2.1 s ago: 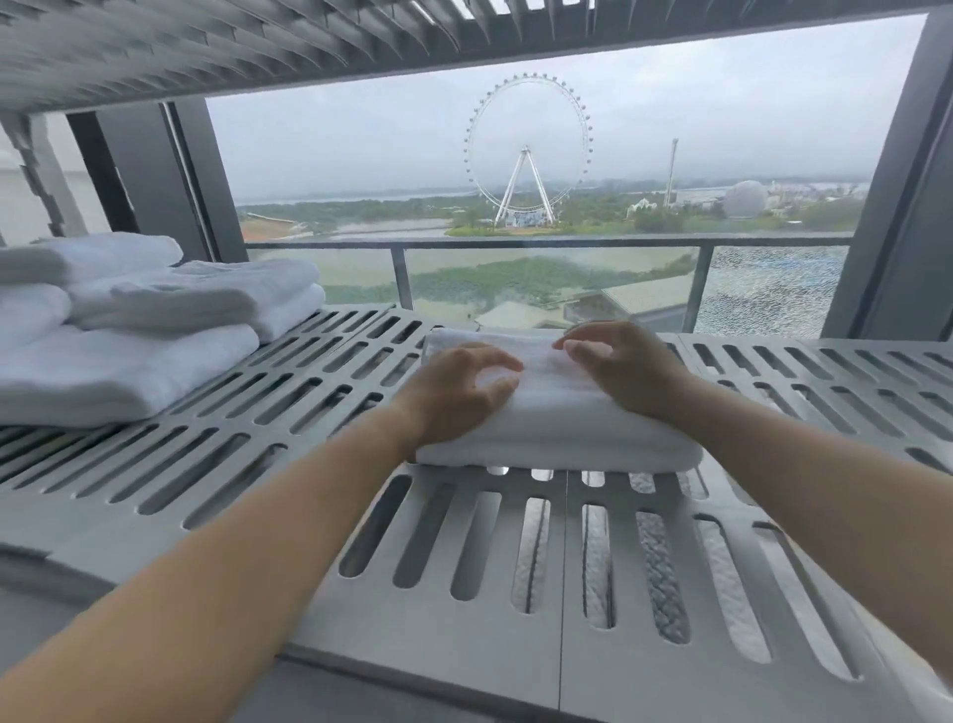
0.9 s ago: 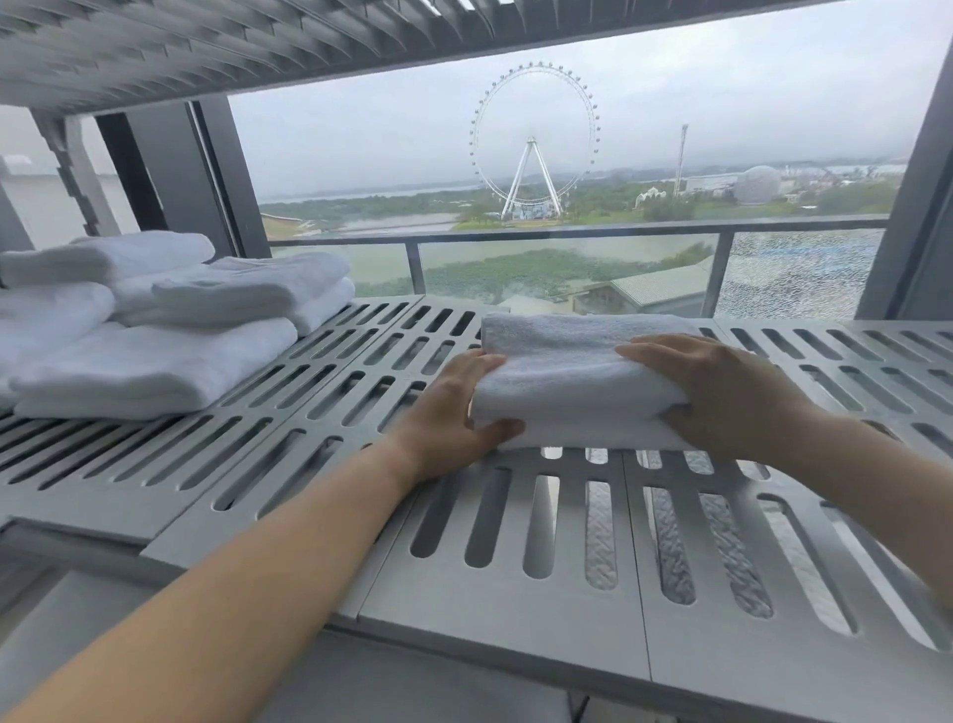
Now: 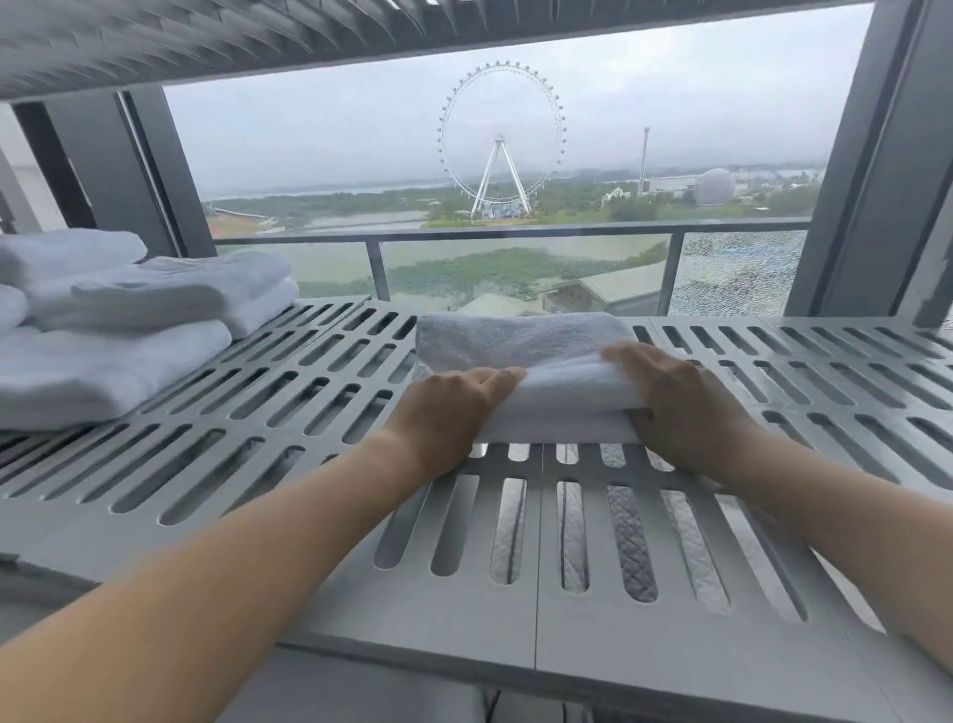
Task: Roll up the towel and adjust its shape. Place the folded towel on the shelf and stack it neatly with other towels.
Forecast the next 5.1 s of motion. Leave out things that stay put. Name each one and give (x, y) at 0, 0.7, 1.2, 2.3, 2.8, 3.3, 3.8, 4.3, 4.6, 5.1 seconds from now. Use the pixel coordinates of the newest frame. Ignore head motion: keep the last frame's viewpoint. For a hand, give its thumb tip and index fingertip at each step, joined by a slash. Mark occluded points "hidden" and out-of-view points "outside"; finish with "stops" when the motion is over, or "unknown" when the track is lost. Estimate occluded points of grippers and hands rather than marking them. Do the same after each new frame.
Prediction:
folded white towel: (536, 376) (549, 380) (546, 390) (526, 376) (544, 373) (556, 374) (535, 391) (398, 361) (96, 376) outside
left hand: (462, 405)/(524, 355) (543, 325)/(550, 325) (550, 358)/(544, 327) (541, 432)/(557, 358) (501, 417)/(549, 351) (512, 417)/(537, 351) (493, 437)/(500, 363) (302, 395)/(357, 332) outside/(12, 344) outside
right hand: (632, 402)/(601, 350) (567, 310)/(555, 298) (554, 352)/(549, 324) (549, 383)/(547, 348) (598, 444)/(577, 353) (600, 420)/(586, 360) (577, 437)/(564, 384) (482, 394)/(452, 346) (196, 415)/(154, 354) outside

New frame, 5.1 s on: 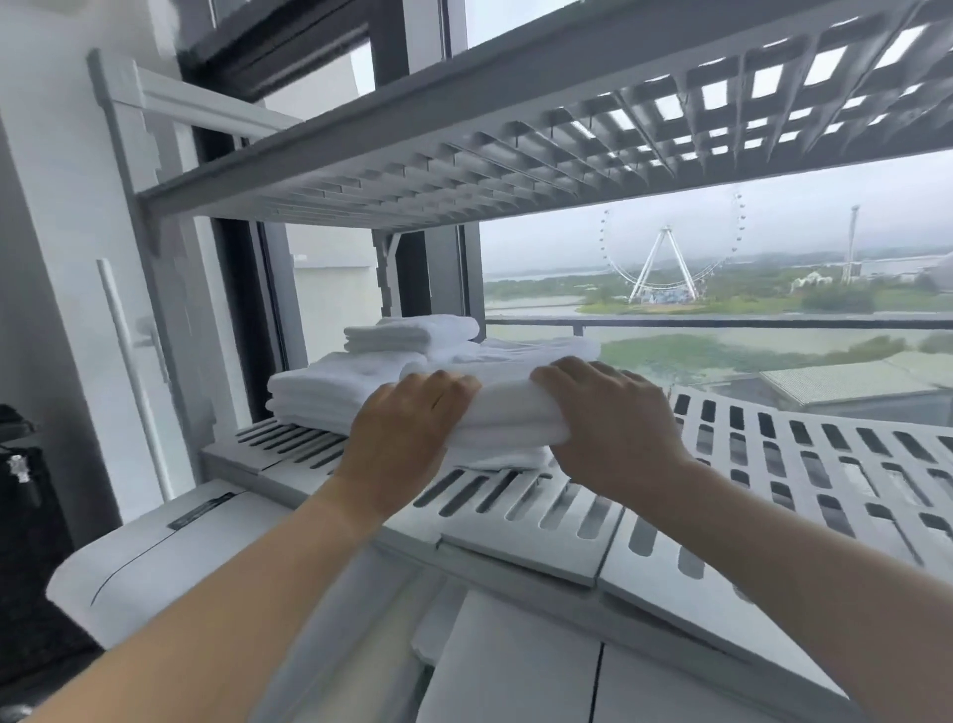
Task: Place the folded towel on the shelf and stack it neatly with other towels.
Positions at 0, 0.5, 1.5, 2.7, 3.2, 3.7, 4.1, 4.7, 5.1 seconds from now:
folded white towel: (509, 391) (479, 359) (476, 398) (490, 401) (490, 404) (487, 398) (490, 396) (474, 399) (471, 400)
left hand: (421, 437)/(464, 384) (406, 364)/(441, 343) (403, 422)/(437, 391) (500, 372)/(511, 363) (542, 371)/(531, 379) (498, 361)/(505, 375) (490, 358)/(501, 370) (427, 440)/(423, 390) (412, 443)/(410, 431)
right hand: (566, 432)/(541, 390) (538, 392)/(505, 340) (509, 432)/(483, 388) (580, 371)/(553, 356) (565, 397)/(555, 361) (560, 392)/(550, 366) (563, 390)/(553, 363) (527, 428)/(491, 378) (529, 429)/(495, 382)

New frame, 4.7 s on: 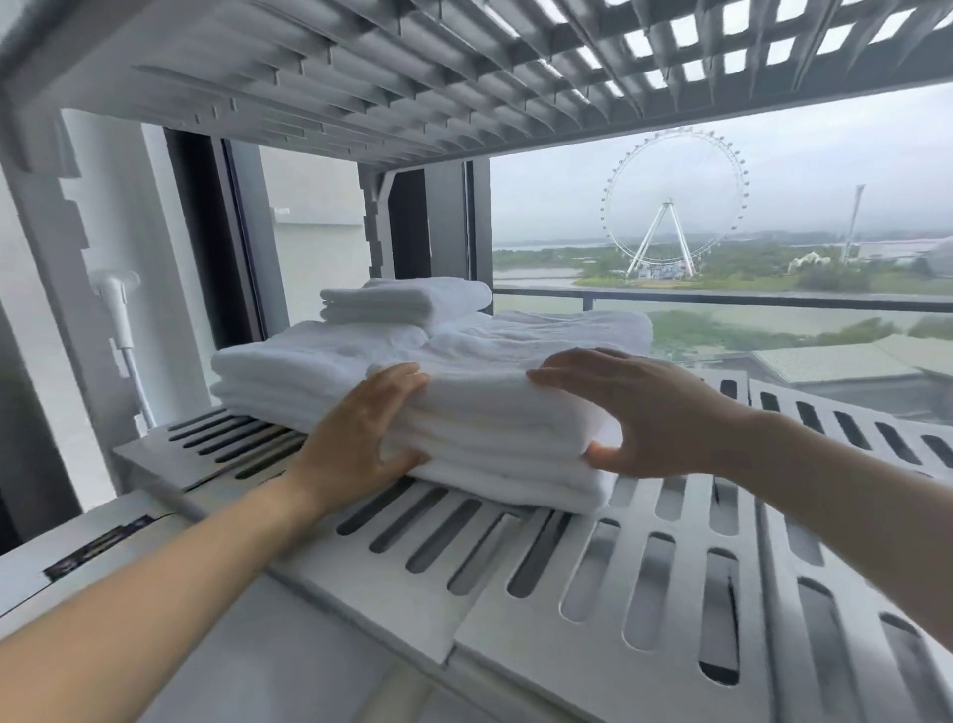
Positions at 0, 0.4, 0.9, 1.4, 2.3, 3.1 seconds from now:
left hand: (428, 456)/(423, 382) (406, 458)/(404, 442) (397, 452)/(392, 443) (398, 481)/(415, 447) (471, 354)/(483, 361) (463, 381)/(479, 363)
right hand: (581, 450)/(530, 371) (583, 450)/(533, 377) (599, 450)/(549, 391) (554, 504)/(503, 371) (517, 345)/(535, 357) (522, 370)/(523, 359)

